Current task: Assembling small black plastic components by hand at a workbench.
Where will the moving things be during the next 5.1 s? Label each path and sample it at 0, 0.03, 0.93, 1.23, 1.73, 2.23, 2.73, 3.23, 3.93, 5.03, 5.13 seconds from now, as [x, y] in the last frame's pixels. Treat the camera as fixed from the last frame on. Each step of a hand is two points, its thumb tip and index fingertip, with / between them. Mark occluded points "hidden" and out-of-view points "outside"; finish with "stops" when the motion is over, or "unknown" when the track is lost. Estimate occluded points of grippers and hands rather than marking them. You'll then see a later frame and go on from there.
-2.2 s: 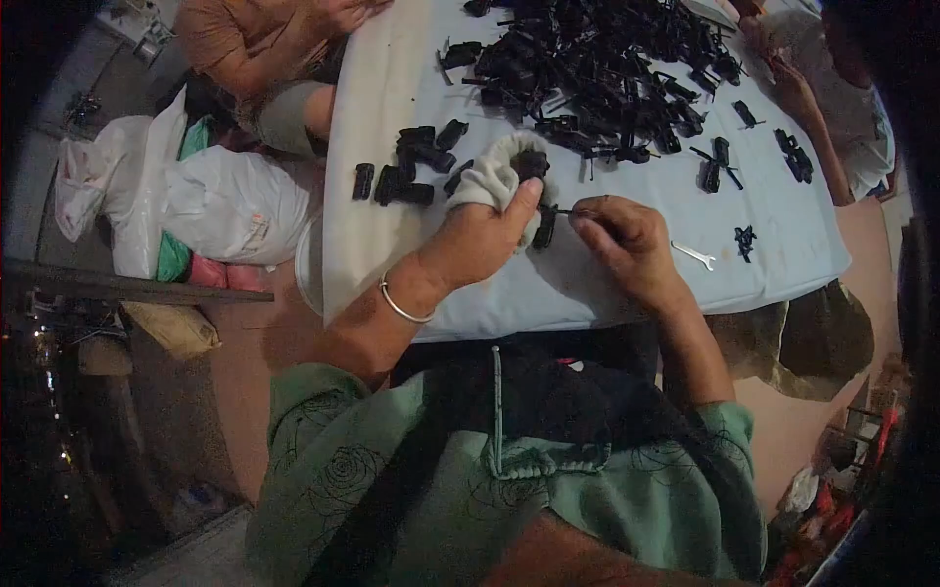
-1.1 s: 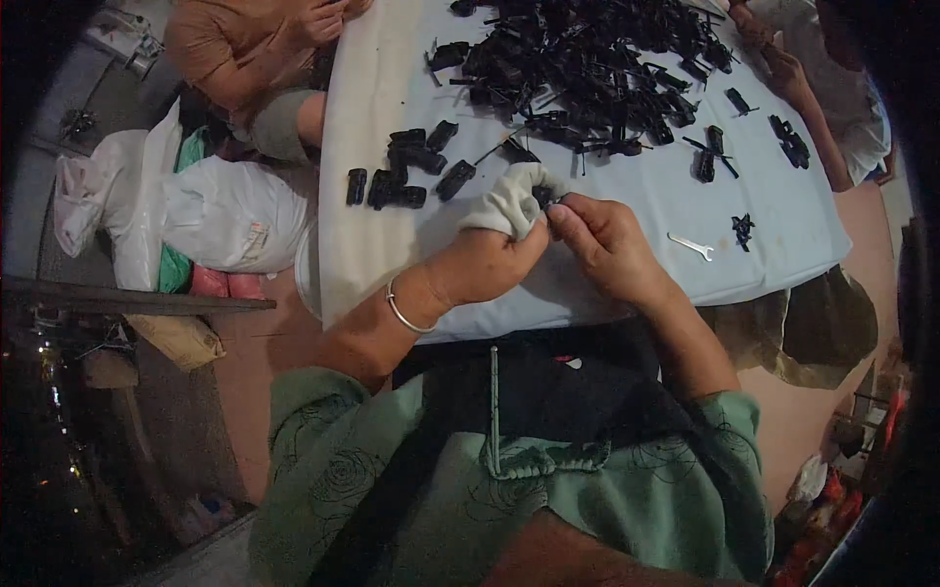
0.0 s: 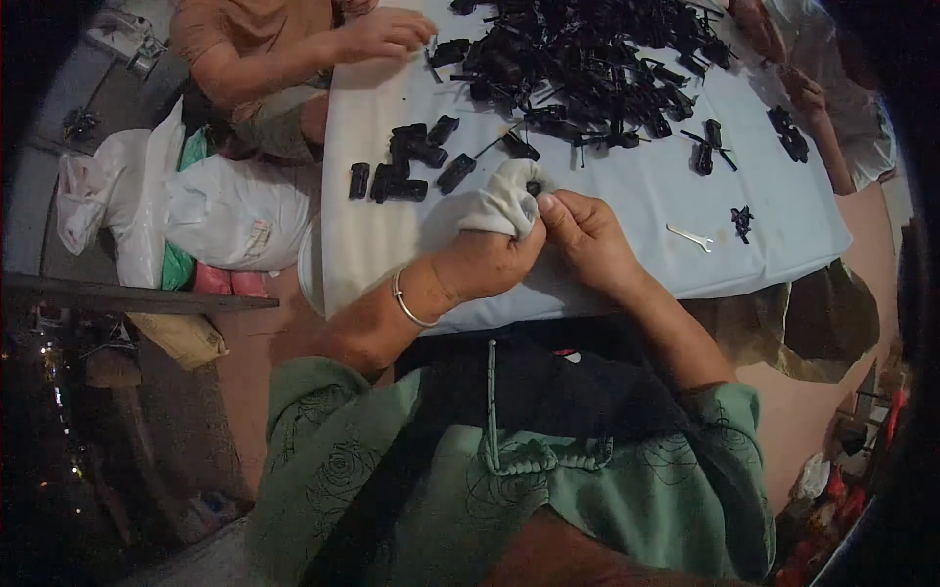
black plastic part: hidden hidden [555, 198] [584, 226] [567, 189] [565, 192] [539, 166] [554, 187] hidden hidden hidden
black plastic part: hidden hidden hidden hidden hidden hidden hidden hidden [591, 144] [560, 195] [558, 189]
left hand: [540, 209]/[543, 181] [540, 209]/[544, 183] [521, 206]/[526, 170] [586, 247]/[598, 216] [563, 198]/[569, 175] [560, 212]/[563, 183] [547, 183]/[540, 147] [555, 208]/[562, 177] [463, 163]/[466, 142] [563, 212]/[570, 186] [560, 206]/[564, 182]
right hand: [543, 202]/[540, 231] [545, 201]/[542, 229] [563, 210]/[579, 202] [591, 226]/[604, 244] [562, 226]/[577, 209] [569, 206]/[572, 227] [578, 210]/[575, 206] [573, 208]/[575, 216] [584, 169]/[601, 168] [574, 195]/[590, 209] [573, 202]/[584, 219]

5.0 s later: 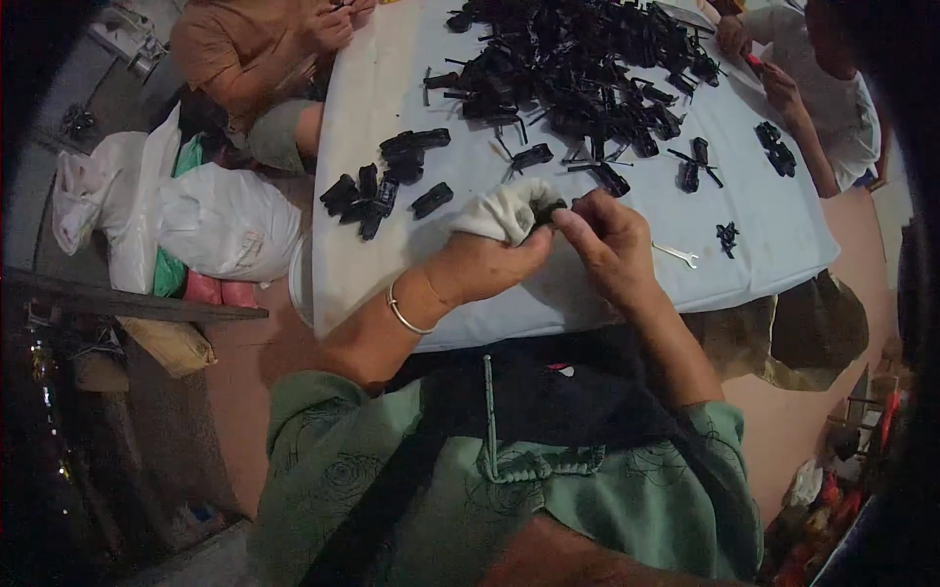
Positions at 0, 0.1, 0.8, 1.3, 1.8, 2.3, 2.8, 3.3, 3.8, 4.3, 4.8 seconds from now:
black plastic part: [548, 211] [545, 206] [523, 177] [542, 202] [529, 198] [463, 186] stops
black plastic part: hidden hidden hidden hidden hidden [544, 214] [558, 200] [545, 200] [545, 202] [534, 201] [484, 180]
left hand: [551, 228]/[558, 203] [548, 223]/[552, 199] [534, 197]/[530, 173] [544, 225]/[551, 191] [521, 218]/[524, 192] [531, 225]/[536, 198] [547, 217]/[556, 196] [541, 220]/[544, 190] [541, 220]/[547, 191] [535, 223]/[539, 186] [475, 179]/[471, 153]
right hand: [561, 212]/[578, 225] [560, 219]/[571, 235] [564, 231]/[563, 222] [558, 218]/[564, 235] [539, 204]/[542, 226] [552, 232]/[557, 206] [554, 208]/[565, 220] [547, 209]/[547, 232] [559, 221]/[560, 220] [535, 211]/[538, 234] [549, 204]/[557, 199]

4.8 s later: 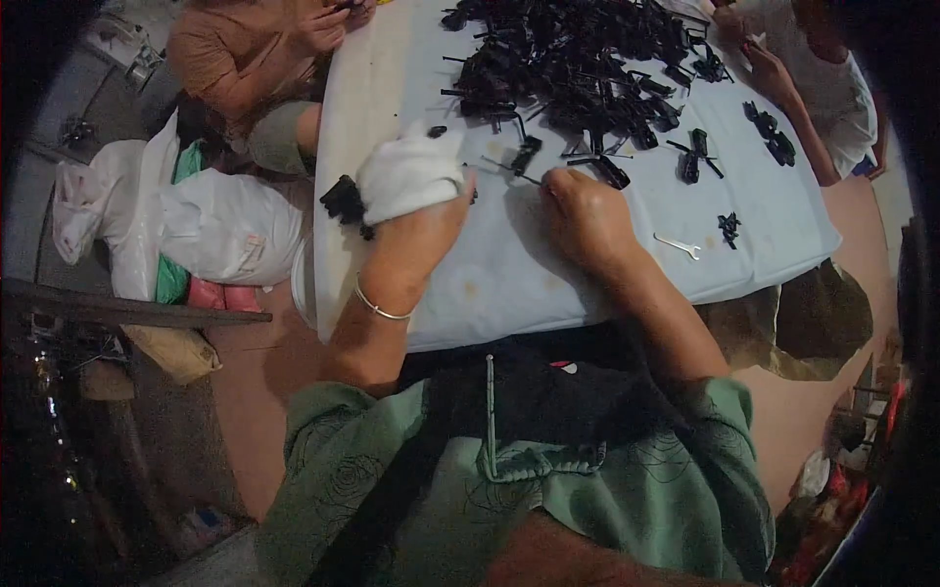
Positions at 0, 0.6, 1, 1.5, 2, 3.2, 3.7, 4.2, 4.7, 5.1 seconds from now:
black plastic part: [483, 176] [430, 158] stops
black plastic part: [524, 156] [552, 200] [548, 199] [552, 198] [543, 194] [471, 182] stops
black plastic part: [611, 172] [611, 172] [611, 172] [611, 172] [611, 172] [564, 229] [566, 214] [561, 214] [551, 203] [525, 176]
left hand: [474, 176]/[469, 150] [556, 224]/[562, 190] [547, 218]/[546, 192] [547, 217]/[545, 187] [542, 214]/[551, 175] [534, 210]/[536, 173] [556, 210]/[571, 204] [553, 219]/[563, 194] [549, 219]/[554, 196] [535, 196]/[529, 166]
right hand: [548, 199]/[557, 194] [559, 199]/[565, 210] [550, 207]/[551, 228] [550, 204]/[548, 229] [562, 221]/[566, 209] [580, 236]/[591, 219] [574, 215]/[579, 200] [574, 200]/[586, 199] [557, 211]/[557, 229] [568, 225]/[566, 215]

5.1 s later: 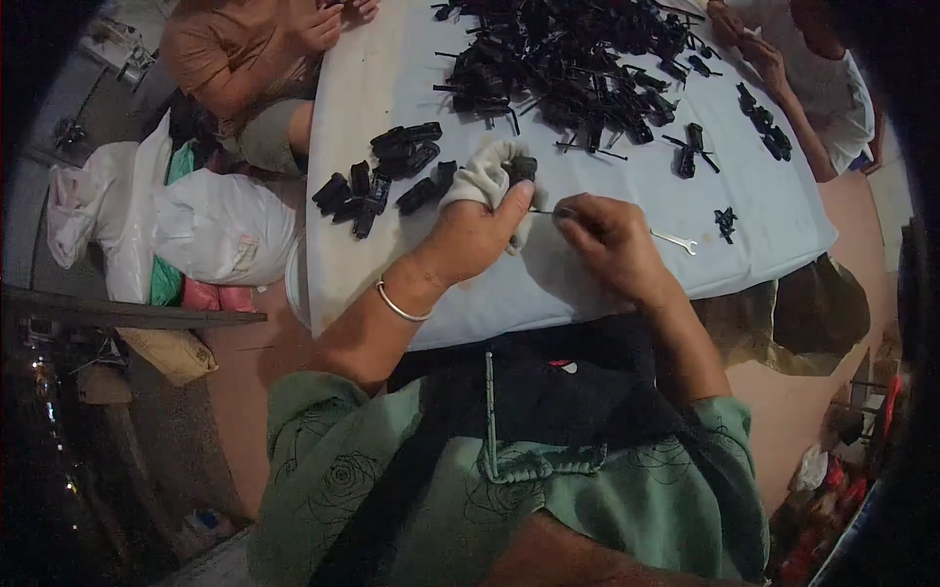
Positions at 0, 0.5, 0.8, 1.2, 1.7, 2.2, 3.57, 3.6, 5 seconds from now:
black plastic part: [521, 172] [540, 194] [542, 197] [510, 187] [467, 176] stops
black plastic part: [589, 135] [589, 135] [589, 135] [578, 149] [547, 192] [547, 194] [542, 188] [541, 190] hidden
left hand: [532, 192]/[526, 162] [543, 210]/[549, 174] [537, 218]/[548, 188] [486, 180]/[486, 153] [551, 211]/[556, 185] [547, 213]/[550, 188] [543, 212]/[548, 188] [542, 211]/[545, 189] [548, 204]/[549, 183]
right hand: [565, 221]/[563, 211] [553, 212]/[560, 228] [551, 204]/[561, 225] [605, 192]/[611, 182] [555, 198]/[561, 213] [551, 204]/[549, 226] [543, 207]/[551, 227] [543, 204]/[551, 225] [566, 219]/[570, 211]

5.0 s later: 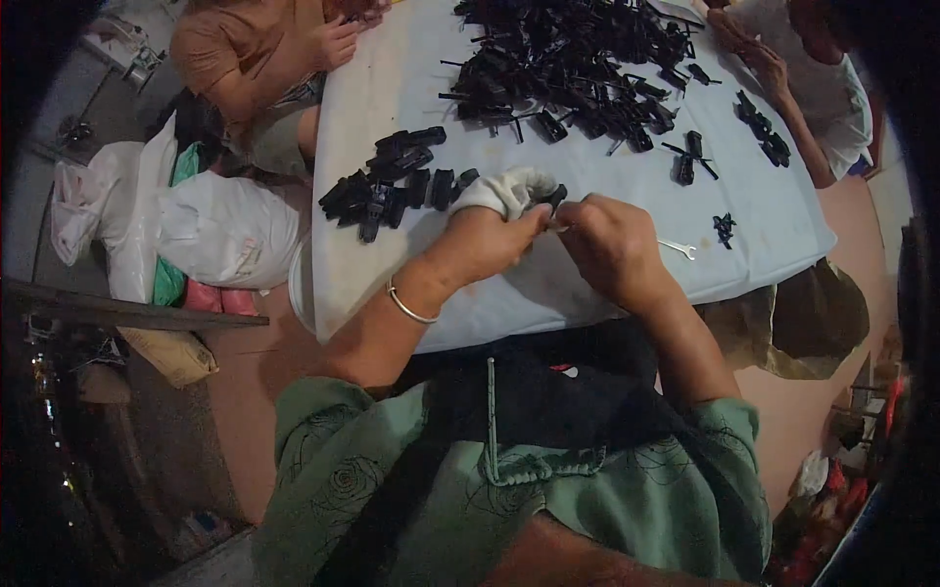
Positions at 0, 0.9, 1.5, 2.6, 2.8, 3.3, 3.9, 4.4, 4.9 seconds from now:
black plastic part: [551, 198] [548, 195] [516, 169] [478, 189] hidden hidden hidden hidden hidden
black plastic part: [551, 126] [551, 126] [551, 126] [551, 126] [562, 144] [561, 219] [548, 193] [544, 199] [533, 182]
left hand: [549, 210]/[549, 190] [548, 220]/[554, 191] [526, 189]/[525, 158] [458, 184]/[465, 163] [480, 172]/[483, 144] [554, 237]/[567, 214] [547, 204]/[551, 180] [552, 217]/[553, 193] [543, 197]/[540, 169]
right hand: [566, 225]/[570, 217] [556, 207]/[560, 219] [568, 217]/[570, 211] [555, 139]/[572, 128] [567, 159]/[579, 145] [569, 235]/[575, 211] [556, 213]/[571, 212] [556, 209]/[558, 227] [560, 233]/[560, 222]

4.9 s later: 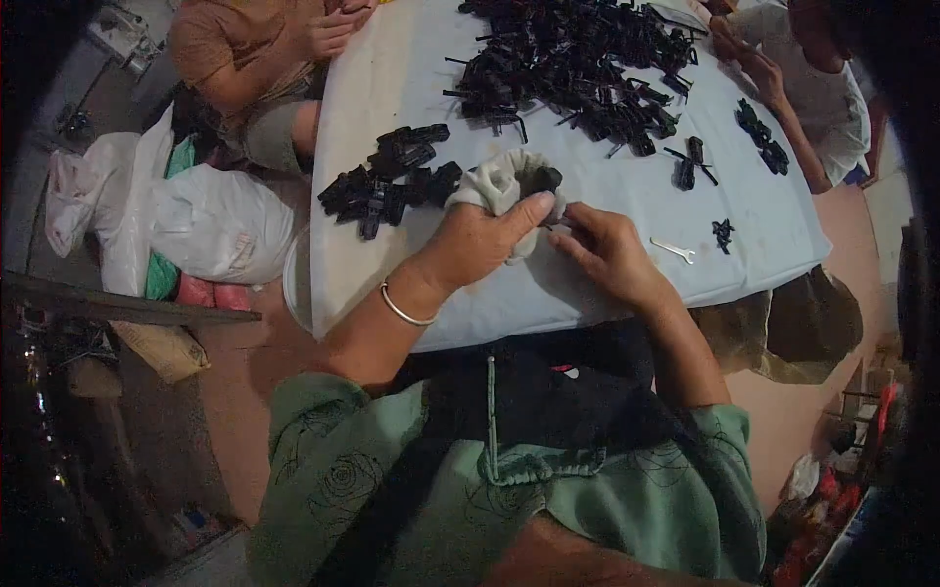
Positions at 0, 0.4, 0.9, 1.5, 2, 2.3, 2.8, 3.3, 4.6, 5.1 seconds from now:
black plastic part: [542, 182] [552, 203] [543, 197] [557, 203] [563, 199] [561, 200] hidden hidden hidden hidden
black plastic part with crossed stems: [689, 164] [689, 164] [689, 164] [689, 164] [689, 164] [689, 164] [688, 166] [576, 193] hidden hidden
black plastic part: hidden hidden hidden hidden hidden hidden hidden [612, 153] [589, 157] [563, 194]
left hand: [548, 198]/[546, 170] [545, 216]/[556, 190] [545, 221]/[549, 188] [543, 219]/[550, 185] [557, 224]/[568, 193] [557, 217]/[567, 188] [460, 159]/[457, 129] [514, 181]/[518, 158] [589, 203]/[600, 190] [556, 215]/[559, 186]
right hand: [563, 235]/[562, 223] [570, 220]/[571, 215] [556, 214]/[564, 239] [554, 213]/[555, 199] [566, 209]/[554, 190] [569, 203]/[555, 192] [679, 144]/[693, 148] [614, 188]/[625, 184] [608, 167]/[609, 171] [564, 194]/[564, 217]

